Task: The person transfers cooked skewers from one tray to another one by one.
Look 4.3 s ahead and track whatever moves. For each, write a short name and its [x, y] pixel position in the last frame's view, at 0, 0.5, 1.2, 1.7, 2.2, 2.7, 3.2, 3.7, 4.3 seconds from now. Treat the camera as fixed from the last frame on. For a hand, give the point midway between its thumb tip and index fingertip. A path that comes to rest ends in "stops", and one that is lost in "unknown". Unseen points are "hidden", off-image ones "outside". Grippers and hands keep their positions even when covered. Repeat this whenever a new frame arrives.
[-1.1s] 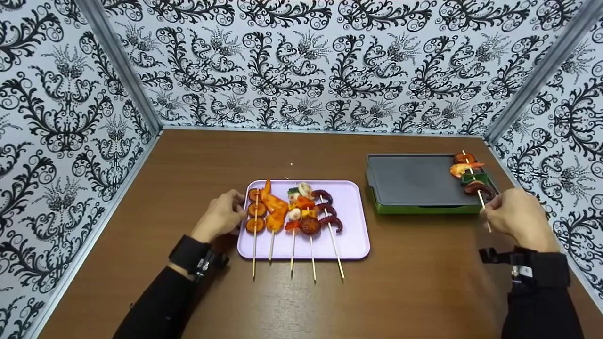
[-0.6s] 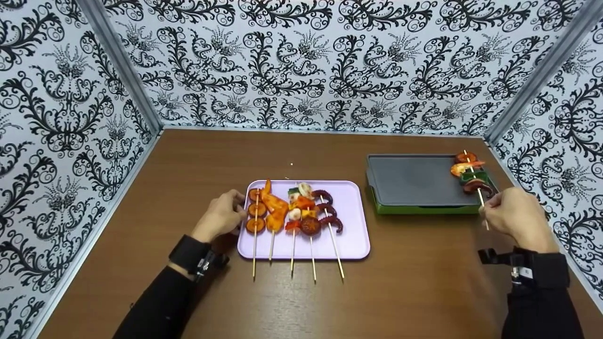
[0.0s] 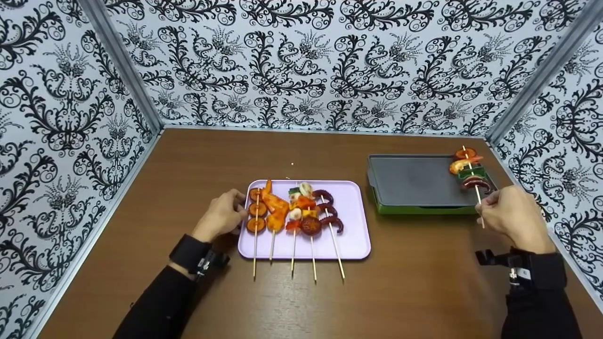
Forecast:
mixed skewer with shrimp, green pepper and meat: [470, 172] [467, 165] [448, 159] [432, 158] [420, 162] [407, 164] [392, 169] [379, 175] [364, 185]
right hand: [480, 213] [472, 206] [456, 200] [441, 202] [430, 206] [418, 210] [406, 215] [395, 222] [382, 232]

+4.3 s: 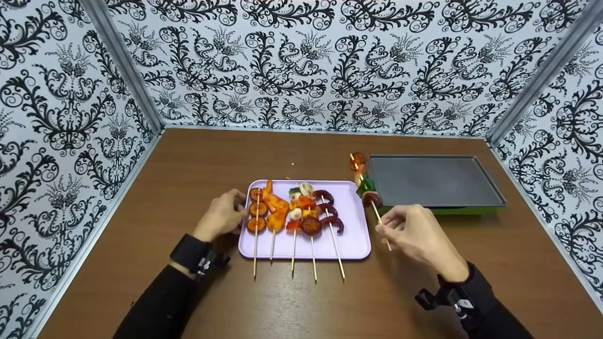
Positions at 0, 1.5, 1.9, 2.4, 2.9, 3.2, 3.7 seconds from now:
mixed skewer with shrimp, green pepper and meat: [365, 186] [351, 209] [348, 212] stops
right hand: [382, 232] [366, 251] [360, 254] [358, 254] [358, 253] [359, 250] [361, 246]

